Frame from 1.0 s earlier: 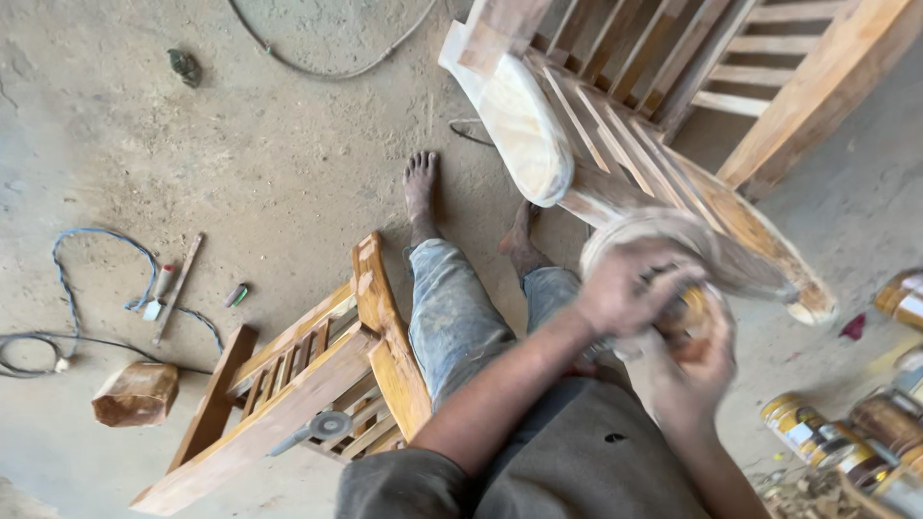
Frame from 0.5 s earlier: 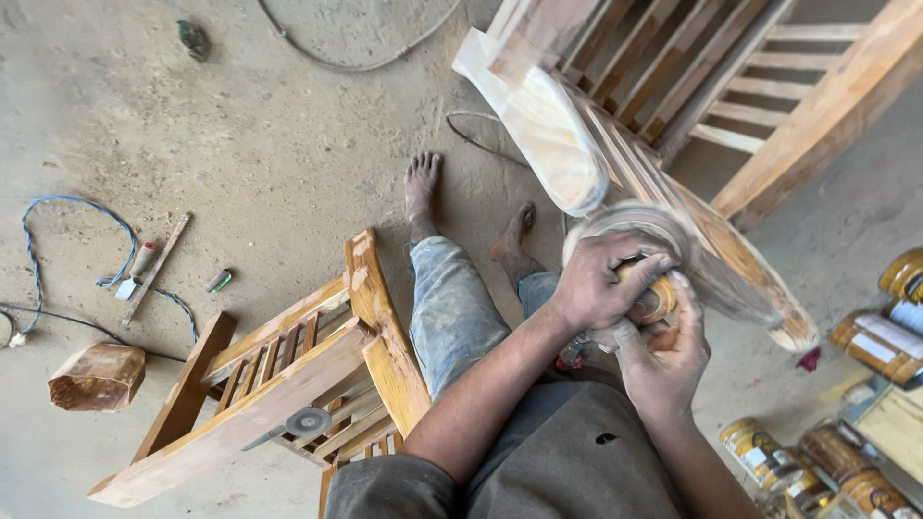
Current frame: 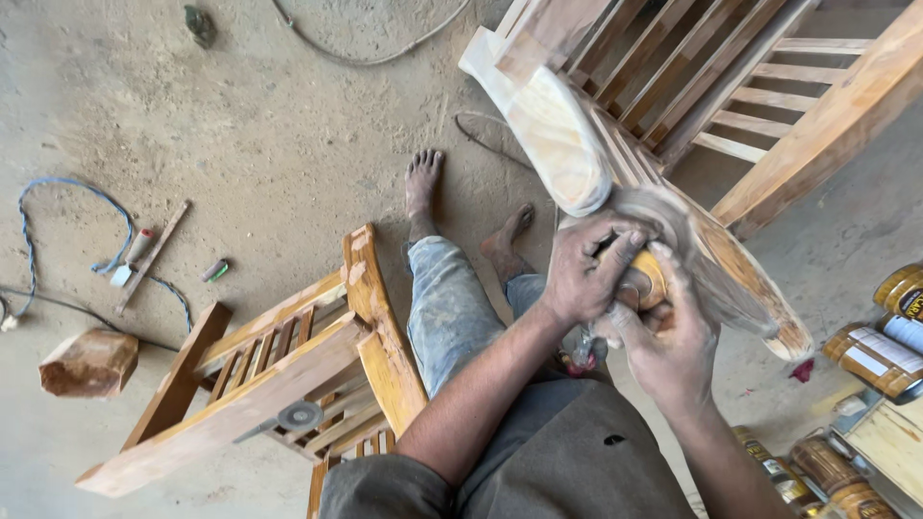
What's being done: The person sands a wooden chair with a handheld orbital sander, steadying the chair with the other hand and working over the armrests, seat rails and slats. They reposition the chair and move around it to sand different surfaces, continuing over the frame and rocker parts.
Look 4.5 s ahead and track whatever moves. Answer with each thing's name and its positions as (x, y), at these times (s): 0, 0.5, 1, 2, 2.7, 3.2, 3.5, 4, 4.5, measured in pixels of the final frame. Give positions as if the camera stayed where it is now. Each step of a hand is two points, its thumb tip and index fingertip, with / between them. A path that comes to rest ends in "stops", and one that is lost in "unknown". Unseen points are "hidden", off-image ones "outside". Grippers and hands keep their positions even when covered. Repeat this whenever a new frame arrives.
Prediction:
orange handheld orbital sander: (635, 264) (683, 318) (672, 304) (657, 283) (684, 310) (752, 347) (749, 337) (737, 399) (791, 370)
left hand: (643, 240)/(650, 235) (723, 336)/(721, 319) (676, 306)/(670, 303) (665, 279)/(661, 274) (709, 330)/(696, 320) (783, 376)/(773, 363) (768, 355)/(747, 332) (749, 428)/(747, 364) (779, 376)/(758, 330)
right hand: (619, 310)/(666, 255) (664, 356)/(722, 319) (644, 353)/(695, 319) (632, 328)/(678, 290) (660, 350)/(719, 328) (751, 370)/(759, 349) (726, 363)/(764, 339) (678, 445)/(711, 415) (768, 443)/(777, 419)

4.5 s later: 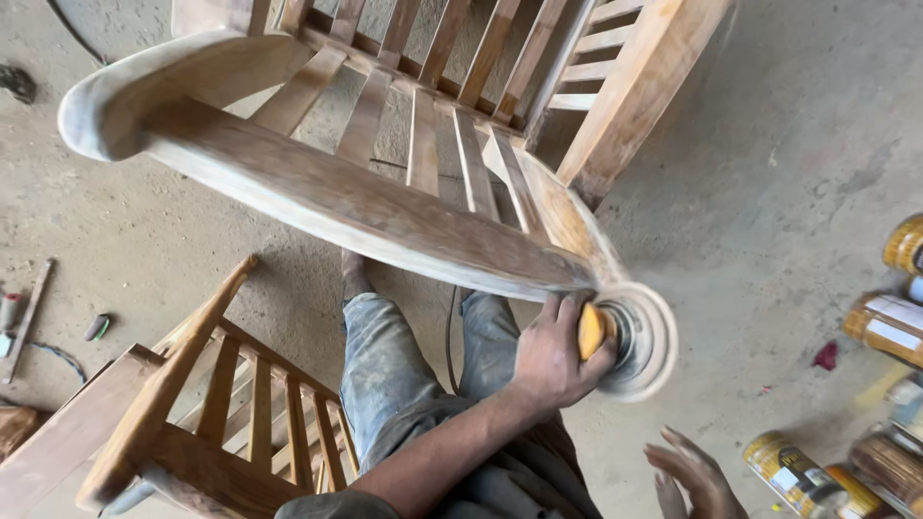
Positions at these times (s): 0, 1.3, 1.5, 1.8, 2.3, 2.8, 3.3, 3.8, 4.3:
orange handheld orbital sander: (620, 337) (555, 319) (547, 350) (615, 305) (499, 379) (599, 306) (484, 351) (352, 468) hidden
left hand: (604, 348)/(581, 295) (548, 295)/(532, 263) (542, 335)/(530, 291) (614, 298)/(592, 245) (523, 352)/(511, 312) (624, 318)/(611, 265) (485, 352)/(454, 319) (332, 465)/(299, 464) (381, 459)/(348, 474)
right hand: (668, 438)/(677, 407) (678, 340)/(690, 313) (667, 374)/(681, 346) (669, 400)/(685, 377) (638, 405)/(655, 380) (564, 429)/(576, 406) (610, 403)/(613, 388) (696, 329)/(689, 317) (634, 370)/(629, 358)

